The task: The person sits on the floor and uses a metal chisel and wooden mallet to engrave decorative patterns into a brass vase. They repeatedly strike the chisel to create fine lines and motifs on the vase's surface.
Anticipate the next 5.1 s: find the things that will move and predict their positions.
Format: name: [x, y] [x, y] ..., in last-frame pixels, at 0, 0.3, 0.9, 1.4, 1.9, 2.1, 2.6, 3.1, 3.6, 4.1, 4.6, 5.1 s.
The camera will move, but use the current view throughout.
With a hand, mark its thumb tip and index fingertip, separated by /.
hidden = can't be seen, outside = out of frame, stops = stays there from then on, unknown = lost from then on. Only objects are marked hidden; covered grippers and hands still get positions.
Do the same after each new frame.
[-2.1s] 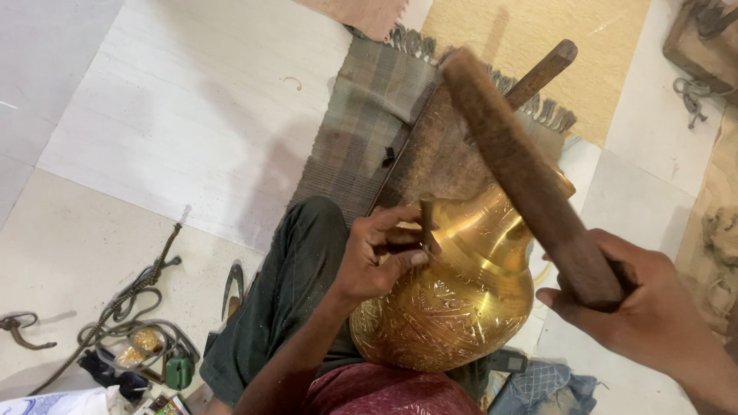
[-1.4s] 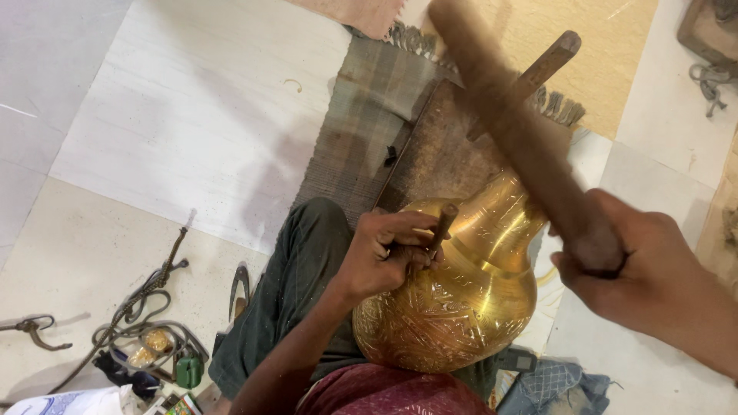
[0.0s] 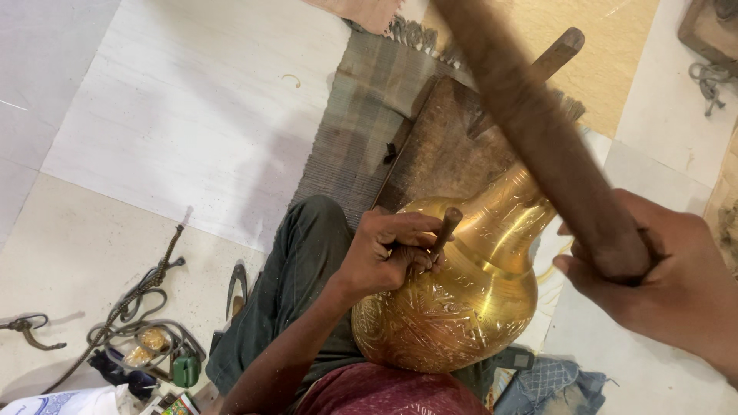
wooden mallet stick: [539, 127] [548, 122] [481, 192] [532, 174] [467, 216] [504, 189] [495, 182] [485, 206] [519, 158] [491, 151] [480, 200] [539, 325]
metal chisel: [444, 235] [446, 239] [445, 249] [443, 238] [445, 254] [446, 259] [444, 253] [434, 231] [440, 230] [444, 235] [435, 229] [329, 195]
left hand: [423, 246]/[450, 226] [419, 250]/[453, 233] [411, 264]/[449, 245] [423, 250]/[452, 231] [411, 265]/[446, 247] [410, 263]/[445, 254] [422, 271]/[446, 247] [418, 250]/[438, 218] [419, 245]/[450, 223] [415, 251]/[449, 225] [410, 240]/[442, 236] [336, 178]/[344, 174]
right hand: [566, 272]/[574, 238] [564, 266]/[568, 245] [571, 287]/[566, 253] [554, 265]/[571, 238] [568, 310]/[555, 247] [567, 297]/[576, 253] [553, 280]/[559, 243] [543, 298]/[544, 264] [549, 273]/[564, 242] [548, 252]/[561, 227] [561, 281]/[558, 233] [490, 332]/[492, 330]

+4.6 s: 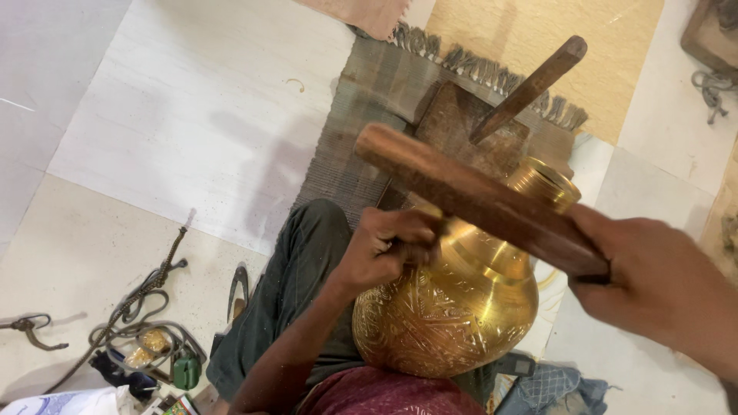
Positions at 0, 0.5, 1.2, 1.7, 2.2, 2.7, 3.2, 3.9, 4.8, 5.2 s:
wooden mallet stick: [482, 205] [541, 331] [552, 260] [516, 289] [487, 337] [479, 309] [477, 313] [479, 321] [443, 350] outside
metal chisel: [437, 234] [332, 199] [363, 176] [348, 191] [392, 170] [361, 205] [274, 231] [371, 324] [359, 326] hidden
engraved brass vase: [458, 286] [458, 286] [459, 304] [449, 294] [461, 315] [468, 334] [476, 311] stops
left hand: [412, 245]/[444, 241] [339, 182]/[347, 178] [395, 162]/[380, 140] [366, 194]/[368, 185] [421, 174]/[421, 142] [385, 215]/[369, 192] [301, 229]/[265, 215] [393, 337]/[385, 324] [374, 327]/[371, 319] [361, 359]/[374, 320]
right hand: [563, 288]/[560, 239] [491, 338]/[493, 336] [486, 258]/[482, 236] [462, 302]/[452, 275] [425, 360]/[442, 313] [447, 315]/[426, 309] [432, 333]/[432, 312] [427, 343]/[438, 320] [473, 414]/[498, 380] outside

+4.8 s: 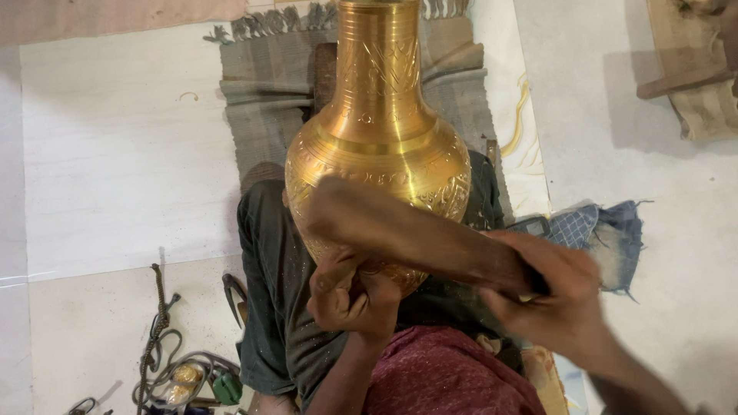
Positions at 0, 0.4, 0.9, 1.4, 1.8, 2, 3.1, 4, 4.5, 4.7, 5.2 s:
wooden mallet stick: [427, 242] [348, 306] [357, 276] [286, 328] [333, 293] [328, 285] [317, 311] [363, 265] [324, 312] [342, 316] [329, 291]
left hand: [360, 260]/[349, 251] [354, 289]/[348, 250] [350, 281]/[355, 248] [353, 280]/[356, 249] [354, 282]/[355, 251] [352, 279]/[352, 249] [351, 273]/[348, 245] [351, 273]/[345, 247] [355, 270]/[345, 247] [349, 268]/[338, 245] [345, 264]/[333, 244]
right hand: [486, 285]/[486, 237] [491, 291]/[470, 221] [473, 268]/[460, 227] [477, 276]/[472, 240] [424, 258]/[452, 218] [460, 245]/[477, 223] [460, 244]/[468, 214] [478, 253]/[474, 208] [492, 275]/[491, 234] [491, 267]/[496, 235] [466, 257]/[459, 201]

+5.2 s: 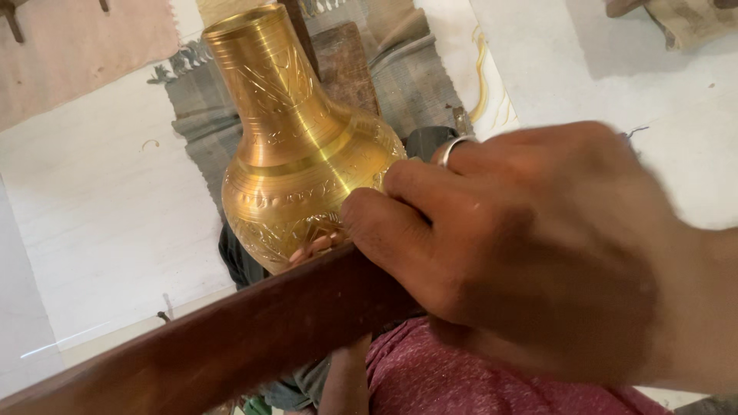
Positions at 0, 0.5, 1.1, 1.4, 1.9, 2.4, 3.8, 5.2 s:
wooden mallet stick: [254, 340] [280, 338] [294, 335] [303, 312] [507, 97] [539, 205] [675, 220] [650, 156]
metal chisel: hidden hidden hidden hidden [264, 238] [438, 213] [469, 196] [469, 179]
left hand: [329, 274]/[313, 257] [336, 274]/[318, 259] [337, 272]/[318, 259] [348, 272]/[329, 261] [306, 242]/[277, 228] [376, 213]/[436, 196] [402, 180]/[465, 180] [402, 184]/[449, 168]
right hand: [401, 266]/[376, 213] [403, 238]/[411, 214] [383, 239]/[380, 214] [442, 261]/[432, 232] [461, 186]/[473, 195] [507, 281]/[522, 259] [557, 252]/[578, 232] [556, 212]/[567, 225]

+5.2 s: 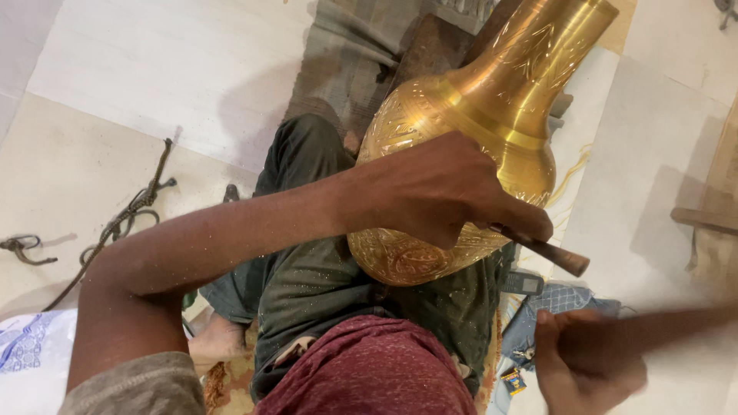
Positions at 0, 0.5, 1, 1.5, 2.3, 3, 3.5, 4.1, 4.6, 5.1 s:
wooden mallet stick: [657, 334] [626, 249] [606, 273] [679, 350] [679, 345] [679, 350] [690, 347] [644, 306] [498, 285] [519, 253]
metal chisel: [544, 250] [538, 239] [536, 251] [534, 238] [532, 237] [523, 237] [524, 241] [508, 236] [462, 172] [471, 216]
left hand: [481, 211]/[538, 230] [468, 211]/[540, 223] [476, 210]/[532, 234] [463, 208]/[528, 223] [463, 203]/[530, 215] [453, 206]/[523, 216] [457, 200]/[526, 216] [454, 202]/[503, 217] [448, 205]/[461, 173] [415, 205]/[469, 195]
right hand: [551, 321]/[554, 337] [560, 325]/[577, 325] [558, 304]/[558, 344] [567, 317]/[584, 324] [578, 315]/[607, 310] [561, 308]/[580, 326] [575, 313]/[605, 305] [567, 327]/[586, 317] [445, 325]/[463, 304] [472, 323]/[496, 307]

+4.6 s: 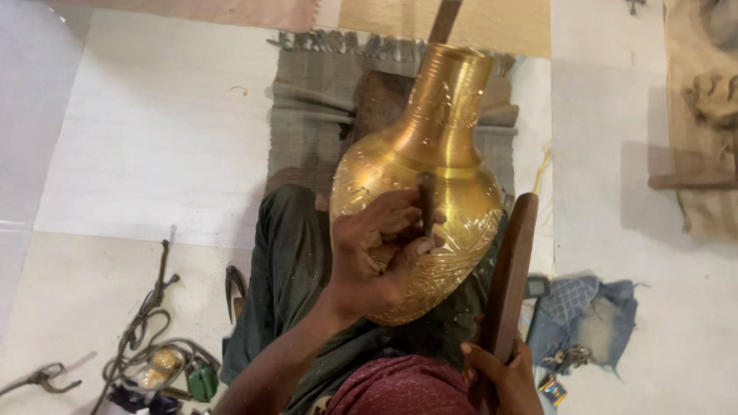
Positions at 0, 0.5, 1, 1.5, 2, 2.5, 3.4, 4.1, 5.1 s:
wooden mallet stick: [507, 294] [513, 259] [469, 232] [492, 200] [358, 189] [306, 191] [425, 139] [482, 193] [546, 328]
metal chisel: [428, 205] [451, 240] [422, 238] [369, 213] [361, 256] [380, 245] [417, 221] [377, 193] [484, 276]
left hand: [424, 238]/[427, 206] [398, 244]/[443, 222] [402, 242]/[442, 220] [390, 232]/[389, 215] [372, 247]/[370, 238] [381, 257]/[389, 231] [397, 230]/[413, 204] [395, 219]/[396, 203] [434, 243]/[499, 262]
right hand: [467, 348]/[481, 322] [489, 341]/[507, 318] [558, 315]/[573, 280] [520, 297]/[531, 272] [546, 290]/[524, 216] [536, 271]/[521, 204] [552, 271]/[565, 238] [507, 283]/[524, 262] [502, 354]/[516, 352]

